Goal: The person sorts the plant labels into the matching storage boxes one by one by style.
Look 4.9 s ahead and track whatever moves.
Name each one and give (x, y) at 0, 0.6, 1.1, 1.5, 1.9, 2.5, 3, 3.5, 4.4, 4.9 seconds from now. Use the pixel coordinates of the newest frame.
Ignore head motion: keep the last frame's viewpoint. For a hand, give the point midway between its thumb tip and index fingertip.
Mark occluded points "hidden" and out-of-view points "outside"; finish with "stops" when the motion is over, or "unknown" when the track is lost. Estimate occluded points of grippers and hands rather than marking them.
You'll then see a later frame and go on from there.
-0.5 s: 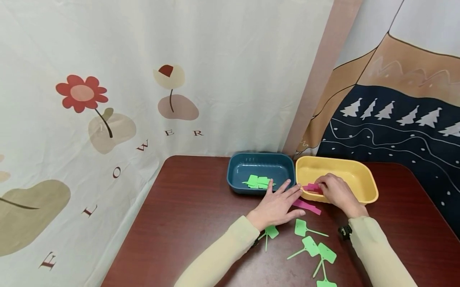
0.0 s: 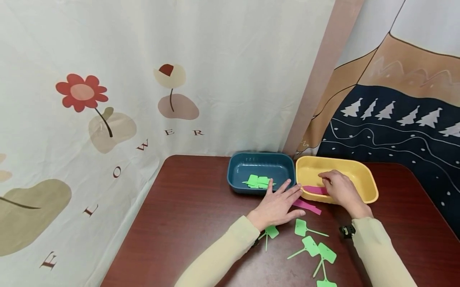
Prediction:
pink pointed plant label: (304, 205) (304, 205) (304, 205) (304, 205) (298, 204) (298, 205) (298, 210) (296, 210) (298, 213) (303, 210)
right hand: (315, 180) (317, 187) (310, 206) (304, 210) (301, 211) (302, 216) (301, 218) (298, 214) (301, 215) (304, 214)

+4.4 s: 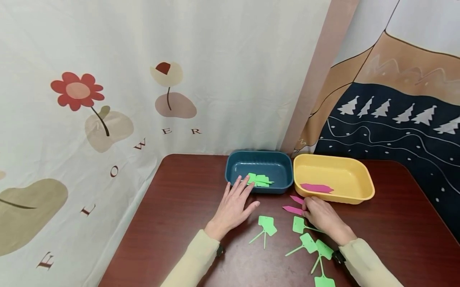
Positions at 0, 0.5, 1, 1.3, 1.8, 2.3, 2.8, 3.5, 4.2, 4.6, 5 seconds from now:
pink pointed plant label: (295, 210) (300, 208) (307, 201) (315, 192) (317, 189) (316, 187) (315, 186) stops
pink pointed plant label: (298, 200) (298, 200) (298, 200) (298, 200) (298, 200) (298, 200) (298, 200) (298, 200) (298, 200) (298, 200) (308, 202)
right hand: (298, 213) (302, 212) (310, 203) (319, 195) (324, 186) (319, 184) (316, 185) (314, 185) (318, 191) (307, 209) (308, 212)

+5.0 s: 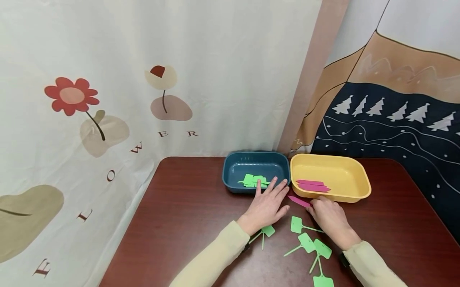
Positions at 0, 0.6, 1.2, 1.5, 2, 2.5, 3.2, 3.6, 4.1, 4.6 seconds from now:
pink pointed plant label: (300, 203) (302, 206) (308, 209) (313, 207) (319, 186) (315, 179) (311, 184) stops
right hand: (305, 211) (306, 213) (311, 214) (320, 212) (330, 191) (321, 181) (316, 184) (315, 183) (317, 180) (314, 183)

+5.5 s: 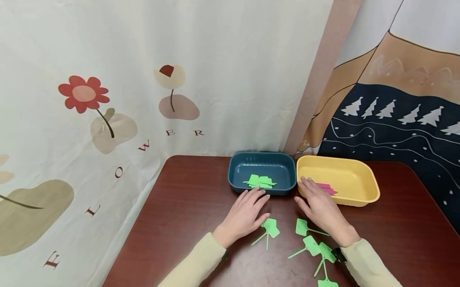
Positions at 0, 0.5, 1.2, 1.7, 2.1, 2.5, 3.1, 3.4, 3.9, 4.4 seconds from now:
green T-shaped plant label: (272, 231) (272, 231) (272, 230) (270, 233) (270, 236) (270, 236) (265, 199) (266, 189) (269, 178) (268, 179)
left hand: (263, 206) (260, 228) (252, 240) (249, 234) (244, 232) (244, 235) (242, 204) (243, 194) (246, 181) (244, 179)
right hand: (292, 192) (284, 196) stops

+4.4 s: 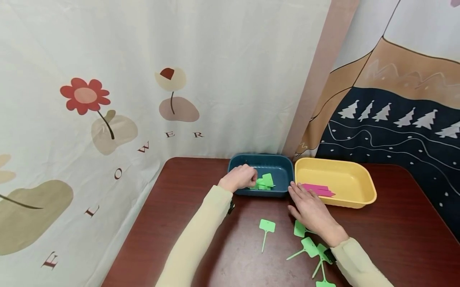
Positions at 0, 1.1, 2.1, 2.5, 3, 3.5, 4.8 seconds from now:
green T-shaped plant label: (267, 227) (267, 227) (268, 227) (267, 226) (267, 233) (268, 229) (267, 180)
left hand: (243, 181) (261, 220) (254, 243) (246, 237) (240, 231) (241, 231) (240, 180)

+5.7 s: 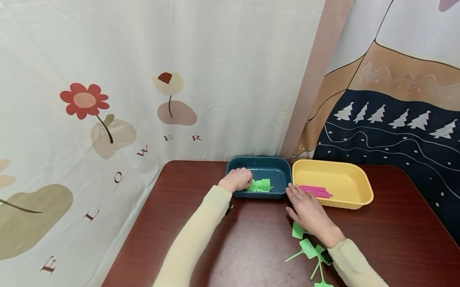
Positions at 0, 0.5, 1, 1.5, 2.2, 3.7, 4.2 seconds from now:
green T-shaped plant label: (298, 231) (298, 231) (298, 231) (298, 231) (300, 231) (296, 219) (279, 195)
left hand: (240, 182) (242, 181) (250, 179) (228, 175) (229, 180) unknown

